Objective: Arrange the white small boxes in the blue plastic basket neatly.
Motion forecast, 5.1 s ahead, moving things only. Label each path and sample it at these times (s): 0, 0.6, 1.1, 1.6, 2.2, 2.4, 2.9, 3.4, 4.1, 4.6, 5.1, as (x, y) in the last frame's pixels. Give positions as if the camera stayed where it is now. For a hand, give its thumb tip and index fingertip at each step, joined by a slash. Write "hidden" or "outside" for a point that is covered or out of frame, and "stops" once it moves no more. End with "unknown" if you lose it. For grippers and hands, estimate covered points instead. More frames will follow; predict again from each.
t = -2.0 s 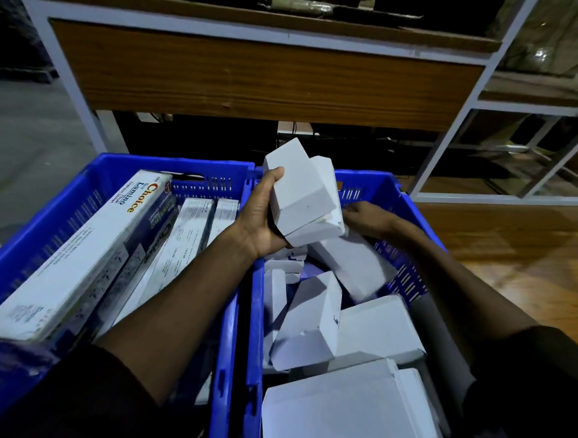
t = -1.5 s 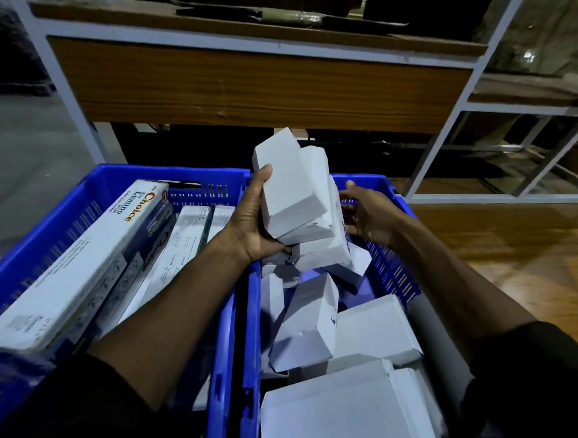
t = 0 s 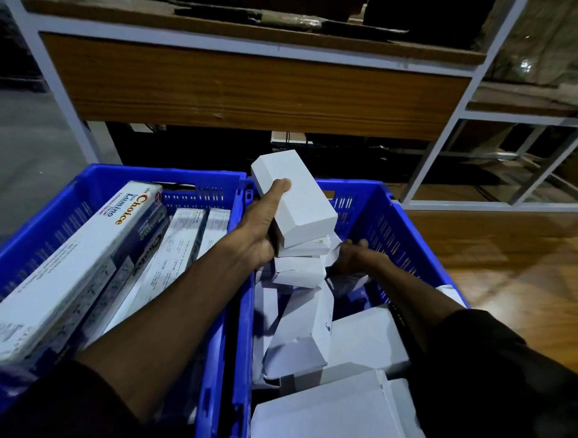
small white box: (296, 198) (295, 198) (296, 197) (295, 198) (296, 198) (296, 197) (283, 193) (280, 193) (285, 196) (284, 197) (288, 199)
small white box: (309, 245) (307, 246) (307, 246) (307, 247) (308, 247) (308, 247) (310, 211) (309, 211) (312, 218) stops
small white box: (299, 271) (299, 271) (299, 271) (299, 271) (299, 271) (299, 271) (332, 255) (338, 233) (313, 262) (316, 263) (311, 265)
small white box: (341, 274) (340, 264) (334, 262) (342, 275) hidden hidden hidden hidden hidden hidden hidden
left hand: (291, 189)/(291, 198) (292, 185)/(293, 195) (294, 185)/(296, 196) (293, 185)/(296, 197) (292, 185)/(297, 197) (293, 185)/(297, 197) (271, 178)/(295, 188) (266, 178)/(290, 187) (273, 182)/(294, 190) stops
right hand: (330, 268)/(347, 246) (333, 253)/(342, 240) (338, 265)/(330, 242) (322, 245)/(341, 227) (317, 259)/(317, 263) (320, 246)/(319, 251) (329, 197)/(312, 222) (341, 224)/(337, 213) (323, 256)/(322, 233) (311, 241)/(319, 244) (315, 278)/(310, 249)

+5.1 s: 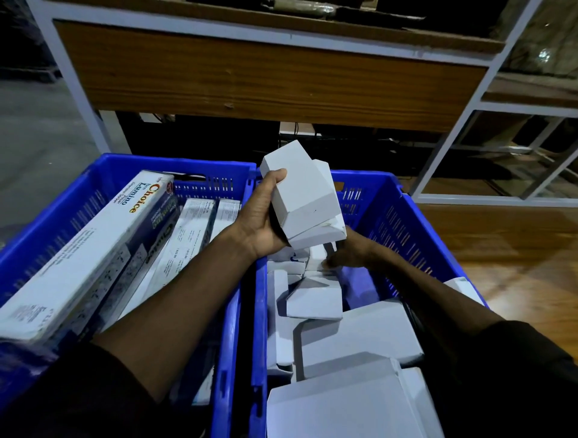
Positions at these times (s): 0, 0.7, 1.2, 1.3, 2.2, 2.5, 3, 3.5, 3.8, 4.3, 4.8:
small white box: (300, 190) (310, 200) (285, 184) (286, 185) (310, 201) (318, 216) (314, 210) (314, 209) (298, 185) (315, 199) (320, 207)
small white box: (326, 210) (344, 211) (331, 230) (330, 230) (332, 245) hidden hidden hidden hidden hidden hidden
small white box with tab: (314, 297) (314, 297) (314, 297) (314, 297) (314, 297) (314, 297) (312, 301) (311, 288) (328, 257) (342, 231) (370, 214)
left hand: (289, 174)/(305, 182) (299, 189)/(311, 193) (278, 175)/(298, 186) (278, 175)/(298, 186) (289, 187)/(309, 198) (307, 197)/(317, 205) (306, 193)/(315, 203) (306, 192)/(315, 202) (288, 175)/(307, 188) (297, 187)/(320, 196) (305, 191)/(322, 199)
right hand: (324, 269)/(319, 241) (340, 189)/(327, 205) (336, 213)/(334, 223) (329, 220)/(333, 228) (329, 238)/(335, 219) (338, 237)/(344, 223) (320, 279)/(327, 280) (318, 303)/(301, 269) (342, 230)/(339, 219) (351, 213)/(340, 200) (367, 188)/(377, 194)

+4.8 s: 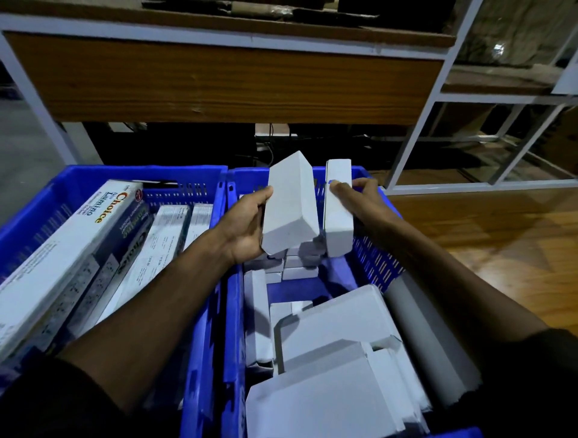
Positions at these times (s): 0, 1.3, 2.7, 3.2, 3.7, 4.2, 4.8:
small white box: (290, 203) (291, 213) (295, 197) (300, 198) (330, 230) (327, 226) (327, 221)
small white box with tab: (339, 207) (331, 248) (336, 266) stops
left hand: (273, 189)/(292, 196) (279, 197)/(295, 204) (280, 185)/(253, 180) (273, 178)/(274, 186) (304, 238)/(303, 233) (304, 251)/(303, 230) (303, 254)/(311, 233)
right hand: (334, 181)/(346, 187) (335, 274)/(331, 245) (313, 210)/(323, 194) (313, 228)/(325, 181) (329, 229)/(344, 226) (338, 245)/(336, 231) (319, 243)/(321, 240)

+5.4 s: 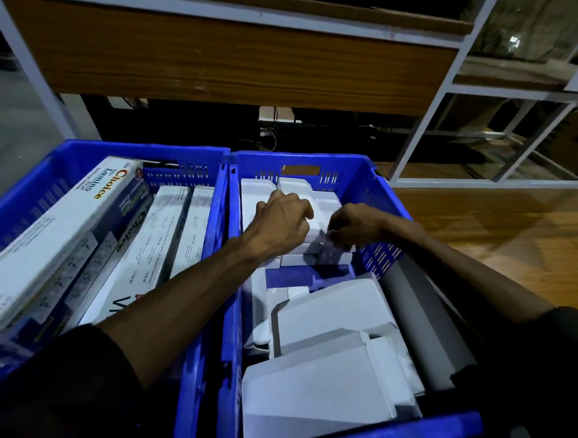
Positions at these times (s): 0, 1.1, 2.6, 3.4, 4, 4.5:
plain white carton: (332, 313) (335, 307) (337, 209) (336, 206) (336, 208) (335, 213)
left hand: (303, 217)/(310, 213) (339, 296)/(331, 291) (309, 210)/(302, 203) (302, 248)/(294, 242) (295, 244)/(292, 243) (282, 217)/(284, 218)
right hand: (331, 234)/(331, 239) (336, 265)/(341, 266) (332, 213)/(353, 201) (329, 217)/(345, 197) (344, 232)/(342, 205) (302, 258)/(306, 249)

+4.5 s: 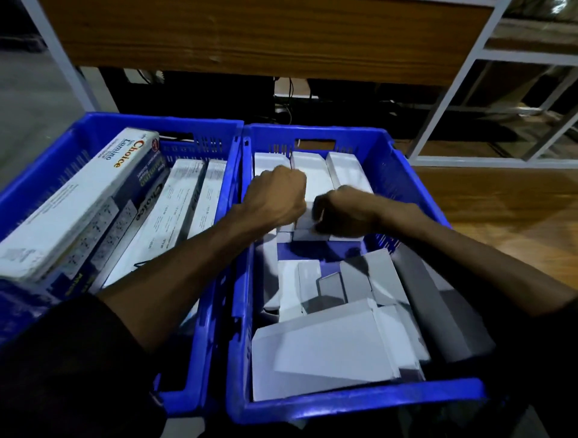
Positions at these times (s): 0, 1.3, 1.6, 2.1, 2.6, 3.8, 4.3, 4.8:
long white box: (268, 273) (268, 273) (268, 273) (269, 283) (277, 277) (294, 190) (286, 174) (284, 175)
long white box: (298, 287) (298, 287) (298, 287) (298, 287) (298, 287) (285, 290) (288, 274) (267, 278)
left hand: (294, 189)/(296, 191) (278, 170)/(289, 165) (281, 168)/(289, 163) (281, 171)/(291, 169) (283, 167)/(288, 160) (301, 152)/(287, 143) (280, 136)/(274, 143) (278, 134)/(274, 144)
right hand: (313, 231)/(317, 222) (266, 255)/(270, 222) (265, 241)/(267, 223) (259, 237)/(270, 234) (274, 226)/(283, 214) (278, 280)/(288, 252) (310, 233)/(297, 220) (317, 230)/(288, 217)

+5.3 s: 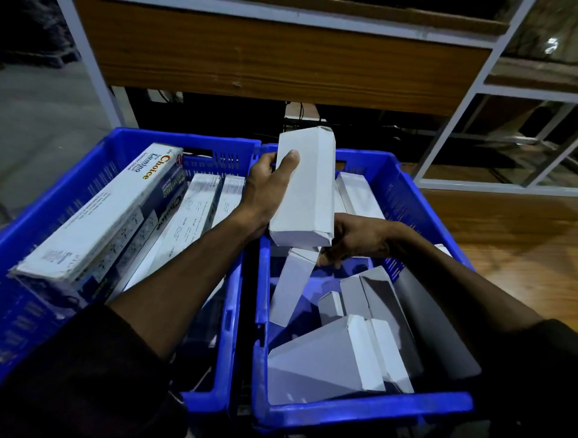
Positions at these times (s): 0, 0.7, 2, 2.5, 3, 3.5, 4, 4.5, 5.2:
long white box: (304, 187) (306, 192) (312, 203) (300, 271) (296, 286) (289, 290) stops
long white box: (294, 285) (291, 285) (277, 307) stops
slim white box: (387, 303) (387, 303) (387, 303) (387, 303) (387, 303) (387, 303) (387, 303) (388, 309) (359, 235)
left hand: (296, 150)/(294, 163) (300, 155)/(296, 166) (311, 168)/(287, 137) (305, 176)/(305, 185) (325, 207)/(324, 210) (319, 221)/(322, 220) (318, 228)/(320, 226) (327, 242)/(328, 241) (358, 219)/(352, 210)
right hand: (321, 264)/(307, 247) (314, 255)/(309, 242) (333, 220)/(321, 225) (303, 256)/(306, 260) (299, 295)/(300, 259) (301, 311)/(292, 249) (291, 318)/(282, 250) (348, 270)/(358, 270) (373, 178)/(360, 191)

